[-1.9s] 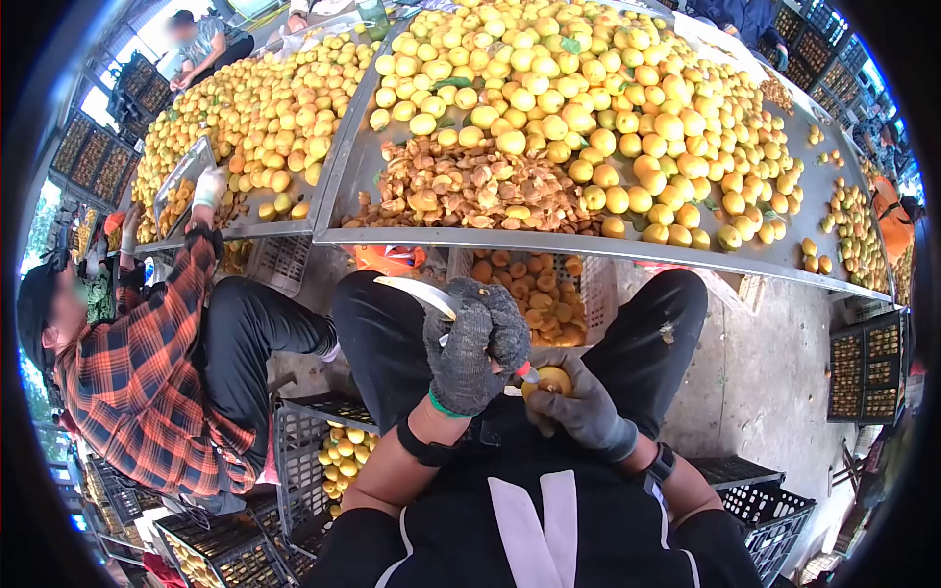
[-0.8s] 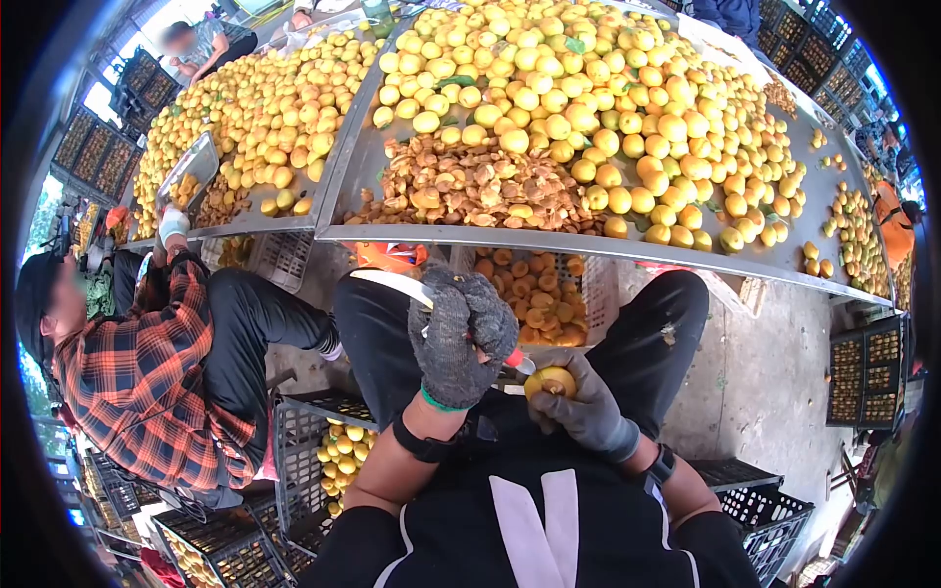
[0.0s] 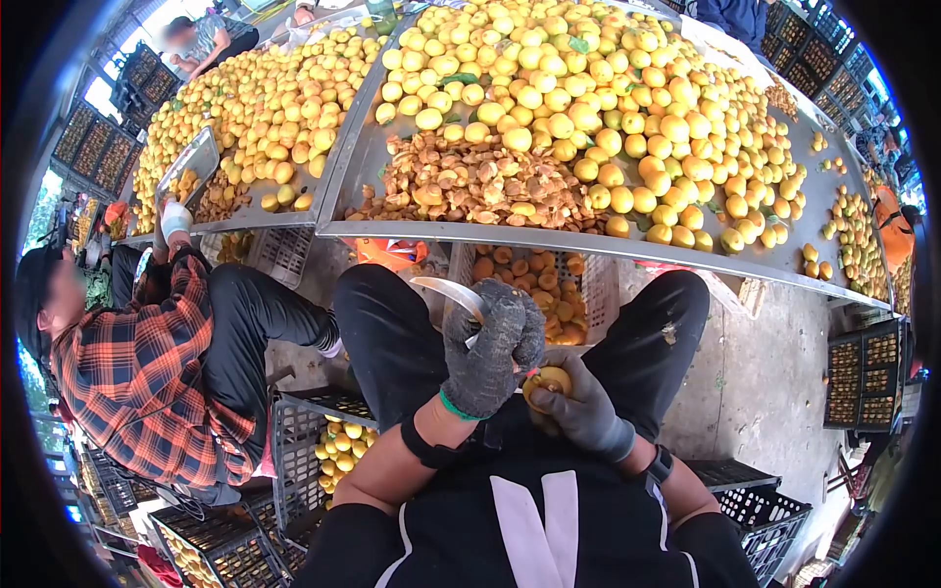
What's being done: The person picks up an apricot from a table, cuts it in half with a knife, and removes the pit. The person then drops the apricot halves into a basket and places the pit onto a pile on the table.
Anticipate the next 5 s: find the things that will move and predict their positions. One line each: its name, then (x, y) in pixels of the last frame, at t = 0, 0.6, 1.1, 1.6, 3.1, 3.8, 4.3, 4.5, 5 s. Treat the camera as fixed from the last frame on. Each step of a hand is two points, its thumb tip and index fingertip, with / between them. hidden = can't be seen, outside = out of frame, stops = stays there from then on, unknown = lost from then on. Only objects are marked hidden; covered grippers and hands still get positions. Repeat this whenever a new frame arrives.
curved knife with red handle: (473, 306) (477, 283) (486, 270) (495, 288) (419, 303) (441, 322) (532, 366) (540, 356) (531, 316)
yellow apricot: hidden hidden hidden hidden hidden (643, 212) (576, 361) (567, 368) (570, 326)
left hand: (513, 302)/(512, 319) (513, 285)/(518, 302) (504, 257)/(521, 283) (495, 255)/(506, 269) (424, 295)/(432, 315) (465, 324)/(466, 333) (534, 380)/(533, 375) (536, 375)/(535, 349) (534, 341)/(530, 322)
right hand: (536, 389)/(533, 368) (538, 395)/(530, 372) (533, 406)/(546, 355) (553, 377)/(547, 352) (680, 147)/(681, 133) (656, 197)/(630, 191) (574, 337)/(551, 339) (569, 341)/(545, 339) (594, 314)/(562, 308)

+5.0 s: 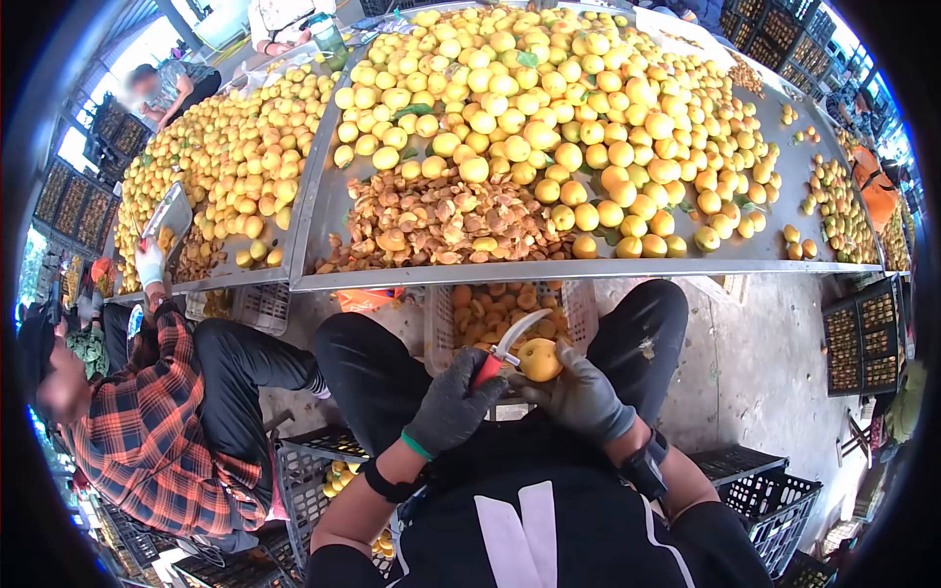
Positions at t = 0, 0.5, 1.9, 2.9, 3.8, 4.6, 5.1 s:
curved knife with red handle: (498, 357) (513, 373) (480, 348) (517, 415) (518, 374) (515, 366) (507, 366)
yellow apricot: (540, 360) (540, 380) (573, 355) (575, 396) (561, 343) (543, 340) (531, 342)
left hand: (504, 381)/(498, 363) (503, 393)/(492, 370) (498, 382)/(484, 341) (513, 421)/(513, 393) (524, 390)/(507, 362) (515, 375)/(504, 355) (504, 375)/(495, 357)
right hand: (561, 347)/(531, 343) (555, 385)/(540, 351) (604, 359)/(569, 324) (557, 442)/(576, 362) (561, 373)/(561, 306) (552, 355)/(544, 312) (554, 341)/(520, 325)

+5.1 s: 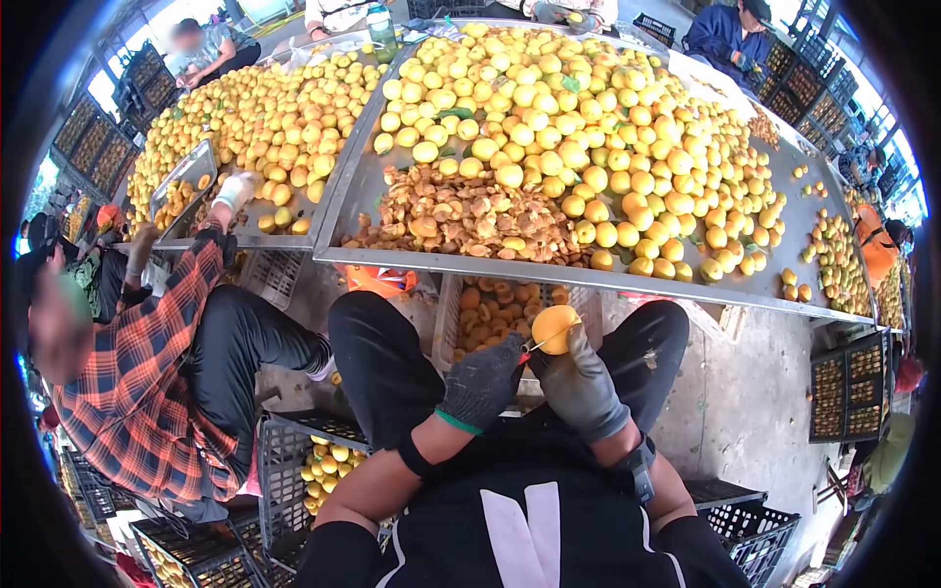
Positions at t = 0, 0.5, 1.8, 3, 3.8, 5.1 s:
curved knife with red handle: (526, 354) (512, 350) (538, 347) (543, 348) (552, 380) (492, 294)
yellow apricot: (556, 329) (577, 323) (551, 361) (570, 362) hidden (560, 369)
left hand: (522, 362)/(515, 344) (511, 361)/(502, 345) (559, 384)/(544, 324) (569, 357)/(570, 331) (554, 394)/(574, 346) (530, 308)/(540, 304)
right hand: (578, 329)/(547, 314) (601, 315)/(576, 309) (547, 366)/(561, 329) (580, 334)/(575, 328) (526, 381)/(534, 340) (569, 350)/(543, 344)

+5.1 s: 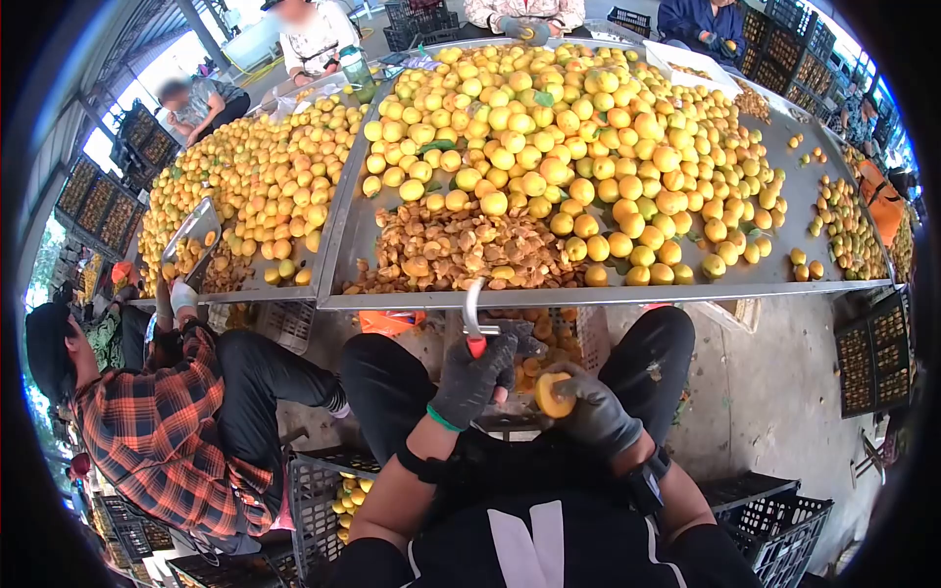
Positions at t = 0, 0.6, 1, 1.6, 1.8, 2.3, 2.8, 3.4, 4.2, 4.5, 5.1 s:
curved knife with red handle: (475, 332) (454, 339) (454, 360) (468, 362) (467, 355) (474, 357) (487, 341) (431, 356) (464, 360) (444, 349) (366, 370)
yellow apricot: (554, 394) (538, 424) (545, 420) (545, 427) (543, 427) (541, 430) (547, 440) (544, 413) (543, 428) (546, 414) (543, 305)
left hand: (512, 341)/(524, 336) (483, 336)/(507, 316) (493, 347)/(509, 338) (509, 352)/(522, 347) (509, 348)/(525, 349) (515, 350)/(527, 352) (532, 341)/(544, 346) (476, 341)/(487, 340) (511, 351)/(521, 350) (481, 333)/(486, 334) (391, 352)/(402, 353)
right hand: (561, 376)/(537, 371) (529, 417)/(516, 408) (529, 435)/(528, 404) (535, 432)/(535, 404) (528, 440)/(532, 409) (530, 435)/(531, 412) (522, 458)/(532, 418) (544, 420)/(541, 383) (532, 435)/(531, 408) (546, 408)/(538, 393) (540, 299)/(534, 283)

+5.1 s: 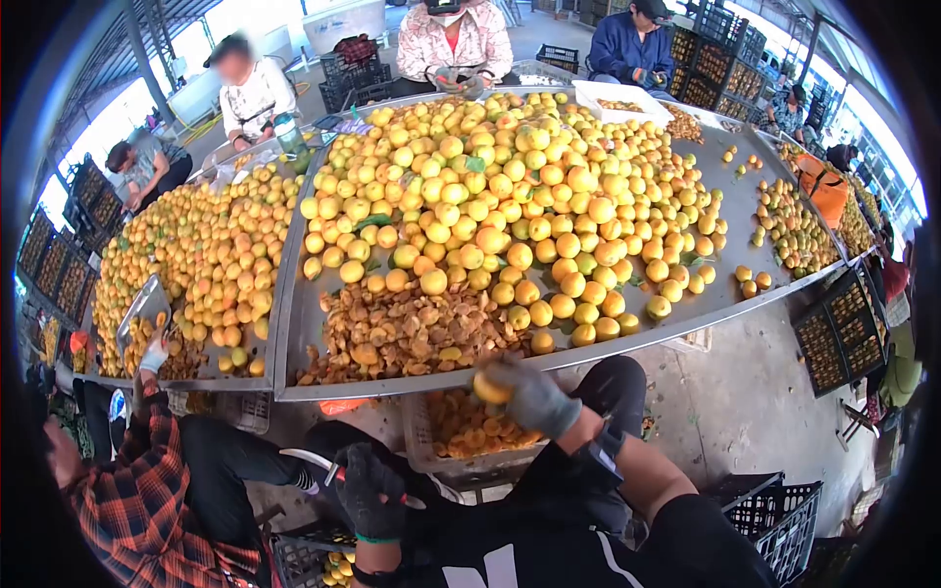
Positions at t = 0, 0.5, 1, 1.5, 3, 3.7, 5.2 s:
curved knife with red handle: (335, 470) (379, 453) (442, 454) (489, 426) (494, 457) (456, 445) (494, 494)
yellow apricot: hidden hidden (598, 204) (516, 415) (509, 474) (546, 439) (537, 476)
left hand: (356, 451)/(366, 451) (405, 450)/(409, 452) (450, 465)/(448, 463) (478, 438)/(466, 421) (489, 472)/(487, 451) (469, 465)/(448, 445) (498, 502)/(490, 479)
right hand: (490, 383)/(481, 366) (584, 296)/(572, 289) (587, 217)/(604, 196) (515, 418)/(502, 396) (501, 475)/(497, 460) (560, 440)/(537, 413) (520, 509)/(530, 456)

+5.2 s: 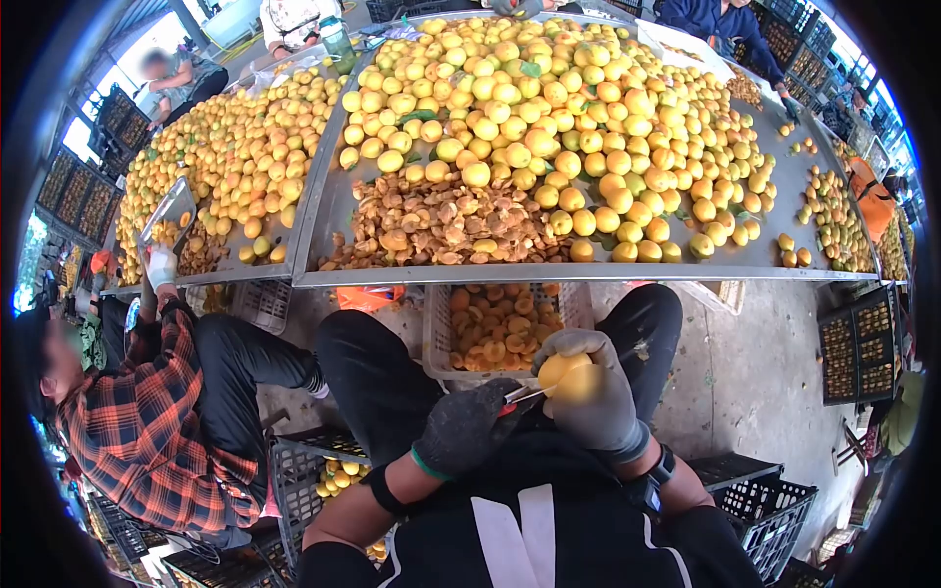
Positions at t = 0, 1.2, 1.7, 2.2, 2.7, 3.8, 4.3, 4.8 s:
curved knife with red handle: (513, 401) (518, 367) (532, 365) (522, 353) (516, 353) (513, 360) (475, 352) (518, 383)
yellow apricot: (569, 378) (556, 359) (567, 331) (556, 334) (551, 331) (536, 338) (566, 320) (531, 394)
left hand: (515, 411)/(511, 383) (516, 377)/(521, 355) (536, 381)/(526, 349) (525, 368)/(509, 337) (516, 365)/(504, 341) (506, 367)/(499, 348) (498, 368)/(481, 338) (533, 429)/(519, 354)
right hand: (545, 416)/(564, 353) (525, 383)/(552, 337) (566, 345)/(556, 299) (567, 336)/(553, 306) (546, 343)/(543, 304) (539, 348)/(518, 323) (588, 304)/(554, 313) (531, 367)/(516, 359)

